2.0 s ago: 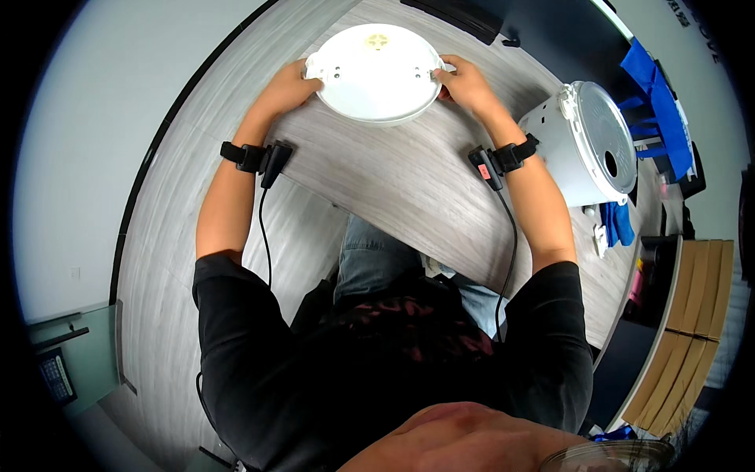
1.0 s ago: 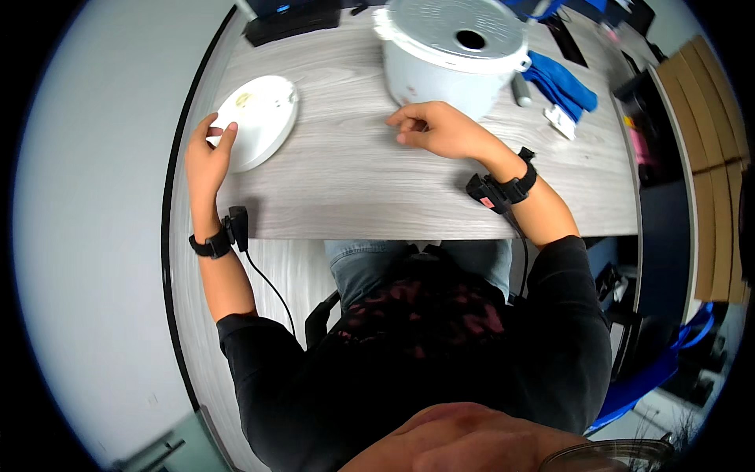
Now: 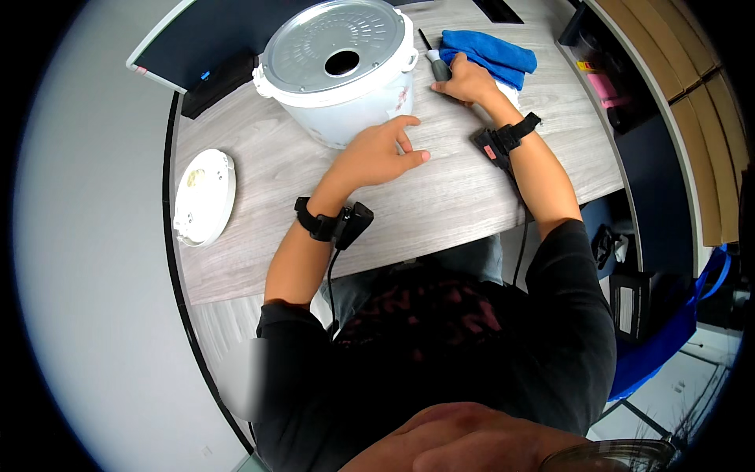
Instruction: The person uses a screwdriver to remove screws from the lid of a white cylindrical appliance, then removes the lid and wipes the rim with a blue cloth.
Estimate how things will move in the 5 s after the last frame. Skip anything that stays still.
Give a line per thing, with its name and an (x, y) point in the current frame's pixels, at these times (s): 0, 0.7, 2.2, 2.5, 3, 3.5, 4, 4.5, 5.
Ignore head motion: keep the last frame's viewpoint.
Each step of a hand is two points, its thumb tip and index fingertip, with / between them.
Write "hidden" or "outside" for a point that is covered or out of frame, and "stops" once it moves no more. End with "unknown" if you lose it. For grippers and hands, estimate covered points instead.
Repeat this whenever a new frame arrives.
white rice cooker with metal inner lid: (341, 73) (341, 73) (324, 82) (332, 77) (330, 70) stops
gray-handled screwdriver: (438, 64) (465, 81) (336, 33) (335, 12) (345, 2) (337, 6) (329, 9) (331, 14) (332, 21)
left hand: (427, 158)/(415, 128) (426, 177)/(420, 135) (272, 113)/(267, 96) (299, 100)/(295, 85) (311, 76)/(313, 59) (309, 59)/(316, 44) (319, 60)/(322, 53) (329, 74)/(324, 56) (328, 82)/(320, 65)
right hand: (432, 89)/(459, 69) (467, 57)/(472, 48) (254, 38)/(267, 51) (265, 6)/(276, 16) outside outside outside outside (270, 3)/outside

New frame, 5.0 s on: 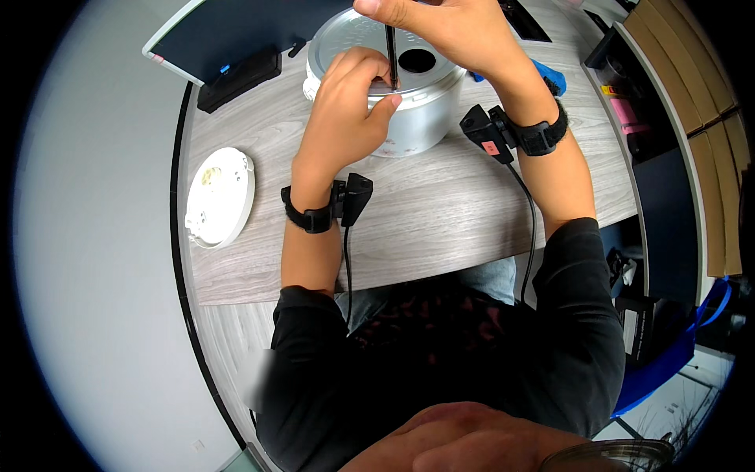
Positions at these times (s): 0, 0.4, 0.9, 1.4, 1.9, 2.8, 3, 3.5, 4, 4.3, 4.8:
gray-handled screwdriver: (389, 31) (386, 35) (388, 30) (382, 28) (390, 28) (378, 40) (377, 33) (373, 39) (376, 40) stops
right hand: (360, 6)/outside (363, 7)/outside outside outside outside (349, 13)/outside outside (338, 8)/outside (327, 12)/outside (336, 14)/outside (342, 2)/outside

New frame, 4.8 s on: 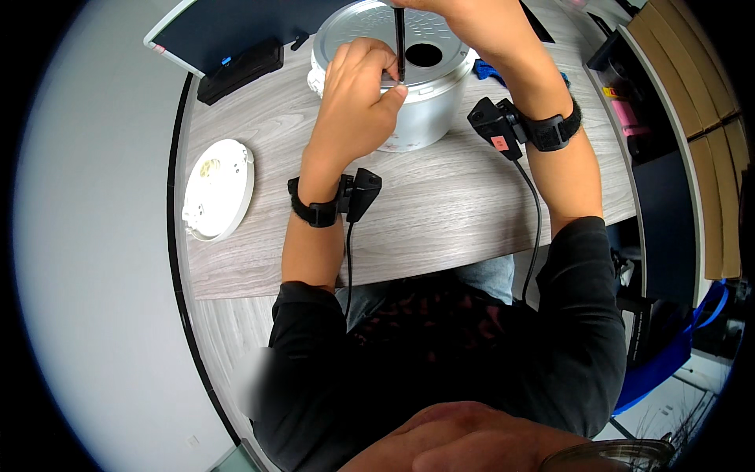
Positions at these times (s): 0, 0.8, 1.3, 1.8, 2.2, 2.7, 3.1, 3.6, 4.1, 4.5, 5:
gray-handled screwdriver: (400, 19) (401, 18) (393, 26) (388, 28) (456, 27) (638, 128) (634, 151) (631, 150) (632, 148) (628, 128) (455, 56)
small metal screw: hidden hidden hidden hidden (423, 80) hidden hidden hidden (615, 135) hidden hidden
left hand: (402, 89)/(392, 74) (401, 88)/(393, 73) (396, 91)/(387, 78) (394, 89)/(382, 76) (420, 87)/(415, 72) (572, 145)/(572, 143) (603, 138)/(597, 138) (607, 132)/(602, 128) (611, 125)/(610, 123) (595, 153)/(608, 146) (352, 99)/(349, 42)
right hand: outside outside outside outside outside (645, 117)/(650, 104) (634, 144)/(636, 140) (631, 143)/(632, 140) (630, 142)/(632, 138) (626, 118)/(627, 102) (431, 80)/(433, 31)

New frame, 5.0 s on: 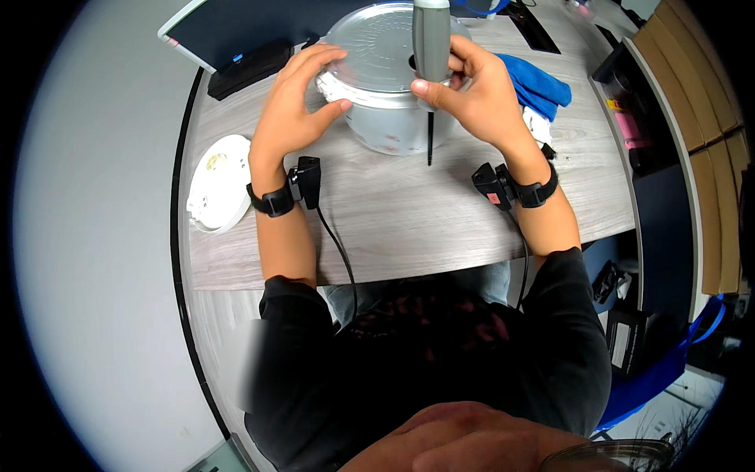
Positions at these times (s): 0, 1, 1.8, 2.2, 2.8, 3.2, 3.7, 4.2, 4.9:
white rice cooker with metal inner lid: (392, 78) (405, 88) (412, 86) stops
gray-handled screwdriver: (432, 68) (478, 42) (423, 29) (422, 31) (429, 46) (441, 44) (448, 46) (449, 48) (440, 50)
left hand: (349, 102)/(347, 55) (424, 147)/(409, 105) (413, 90)/(416, 80) (416, 86)/(421, 80) (436, 97)/(424, 88) (413, 100)/(427, 89) (419, 100)/(431, 91) stops
right hand: (410, 88)/(415, 47) (469, 20)/outside outside (404, 4)/outside (406, 24)/outside (419, 19)/outside (425, 19)/outside (420, 12)/outside (416, 16)/outside

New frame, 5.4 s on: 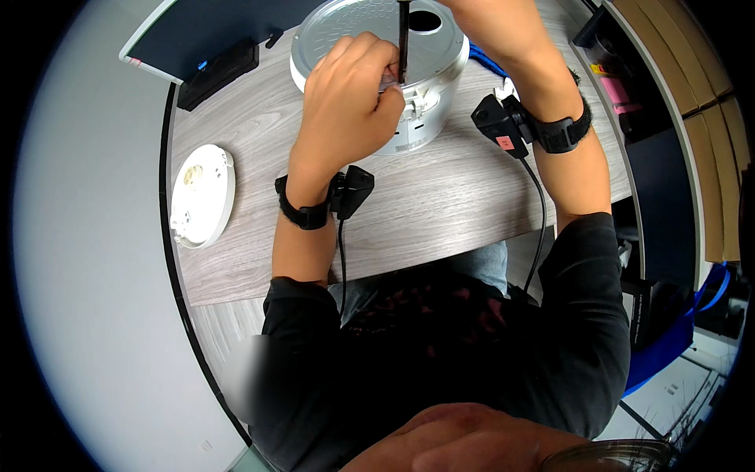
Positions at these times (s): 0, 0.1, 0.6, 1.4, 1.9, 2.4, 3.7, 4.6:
gray-handled screwdriver: (403, 14) (400, 16) (399, 10) (397, 14) (398, 13) (388, 16) (387, 23) (499, 57)
left hand: (387, 88)/(392, 75) (386, 87)/(392, 74) (387, 85)/(391, 72) (383, 88)/(389, 72) (384, 83)/(388, 71) (384, 82)/(386, 71) (380, 86)/(383, 74) (460, 97)/(461, 85)

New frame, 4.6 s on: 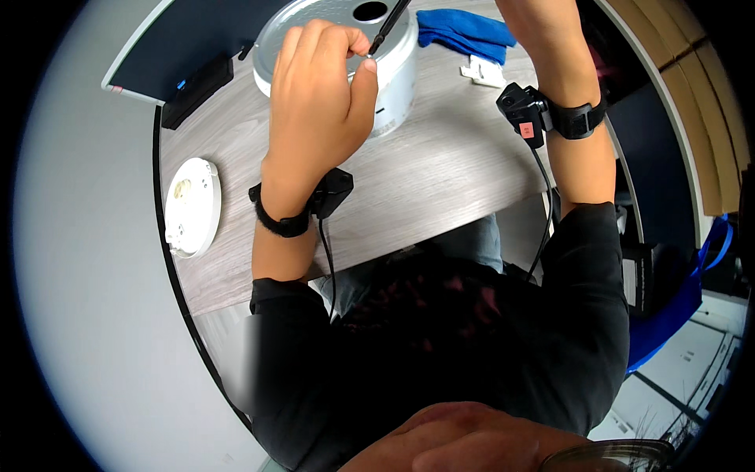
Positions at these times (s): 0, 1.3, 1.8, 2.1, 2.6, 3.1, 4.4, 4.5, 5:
white rice cooker with metal inner lid: (344, 61) (344, 61) (344, 61) (344, 61) (334, 75) (329, 81) (301, 87) stops
gray-handled screwdriver: (396, 13) (600, 95) (583, 79) (512, 62) (335, 73) (341, 45) (360, 22) (353, 21) (283, 20)
left hand: (369, 65)/(365, 52) (552, 94)/(549, 93) (535, 85)/(535, 79) (487, 125)/(496, 111) (248, 126)/(229, 88) (251, 141)/(240, 118) (322, 106)/(317, 82) (318, 101)/(316, 79) (314, 70)/(319, 60)
right hand: outside (598, 90)/(604, 80) (580, 75)/(586, 63) (492, 64)/(493, 35) (320, 115)/(310, 64) (326, 78)/(321, 37) (324, 5)/outside outside outside

